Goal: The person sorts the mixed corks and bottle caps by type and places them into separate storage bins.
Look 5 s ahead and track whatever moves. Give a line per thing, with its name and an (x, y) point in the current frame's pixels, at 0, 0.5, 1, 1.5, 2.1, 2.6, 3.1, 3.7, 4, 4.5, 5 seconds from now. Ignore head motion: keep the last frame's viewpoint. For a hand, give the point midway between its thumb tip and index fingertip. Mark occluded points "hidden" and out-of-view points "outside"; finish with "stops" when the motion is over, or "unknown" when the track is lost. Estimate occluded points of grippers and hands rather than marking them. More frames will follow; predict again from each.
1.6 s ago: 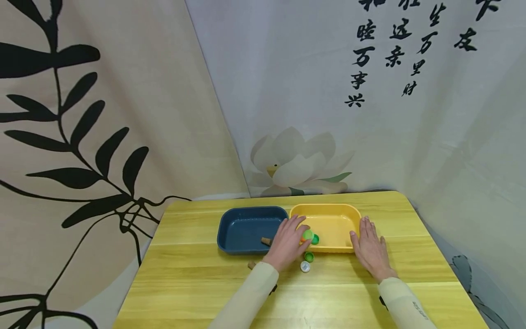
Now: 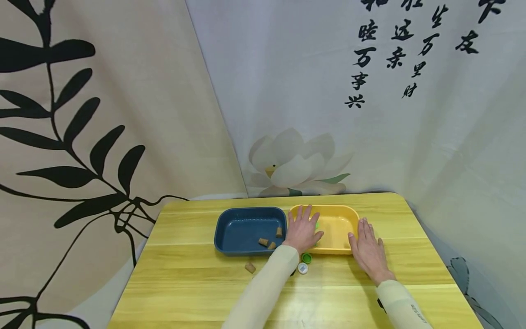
white bottle cap: (302, 268) (302, 268) (302, 268) (302, 268) (302, 268) (302, 268) (300, 269) (302, 273) (307, 274) (315, 265) (325, 247)
left hand: (315, 222) (299, 225) (278, 245) (263, 252) (260, 254) (258, 256) (259, 258) (269, 254) (281, 250) (293, 248) (293, 251)

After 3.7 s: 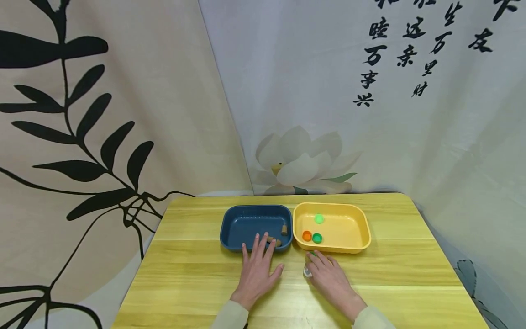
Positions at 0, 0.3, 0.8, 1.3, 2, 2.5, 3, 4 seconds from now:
white bottle cap: (307, 271) (312, 273) (321, 264) (331, 246) (334, 228) (331, 230) stops
left hand: (274, 252) (286, 248) (298, 246) (299, 249) (296, 236) unknown
right hand: (303, 271) (305, 271) (315, 263) (324, 247) (329, 228) (326, 229) (327, 226) (308, 237)

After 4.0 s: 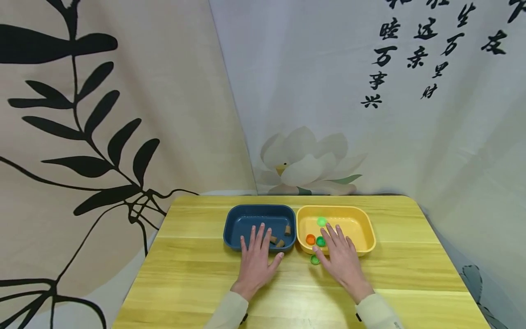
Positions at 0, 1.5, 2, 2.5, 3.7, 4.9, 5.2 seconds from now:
brown cork: hidden (262, 281) (262, 281) (263, 282) (259, 254) (256, 227) (255, 230)
left hand: (271, 241) (258, 275) (263, 280) (261, 278) (257, 252) (253, 226) (252, 228)
right hand: (313, 238) (283, 242) stops

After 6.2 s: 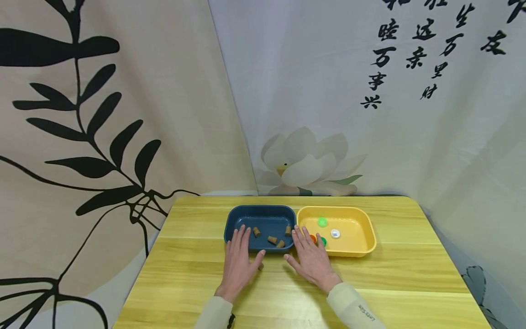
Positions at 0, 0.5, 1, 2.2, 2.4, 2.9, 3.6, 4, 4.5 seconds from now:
brown cork: (261, 266) (261, 266) (261, 266) (262, 274) (262, 273) (261, 276) (261, 263) (257, 246) (249, 233)
left hand: (251, 239) (254, 256) (262, 269) (262, 276) (262, 278) (259, 275) (260, 261) (256, 245) (247, 231)

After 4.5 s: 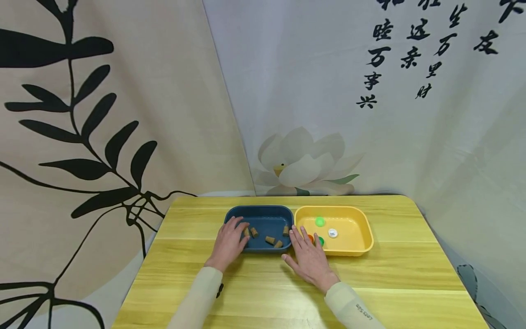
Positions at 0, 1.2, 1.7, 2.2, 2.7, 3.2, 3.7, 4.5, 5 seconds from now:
green bottle cap with dark rim: hidden hidden (314, 259) (314, 259) (314, 259) (314, 259) (317, 273) stops
left hand: (244, 231) (248, 227) (266, 236) (288, 245) (296, 247) (297, 248) unknown

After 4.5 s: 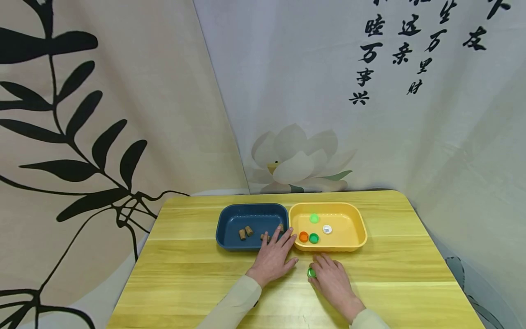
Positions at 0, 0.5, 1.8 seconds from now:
green bottle cap with dark rim: (311, 272) (314, 270) (338, 233)
right hand: (305, 273) (307, 268) (331, 234)

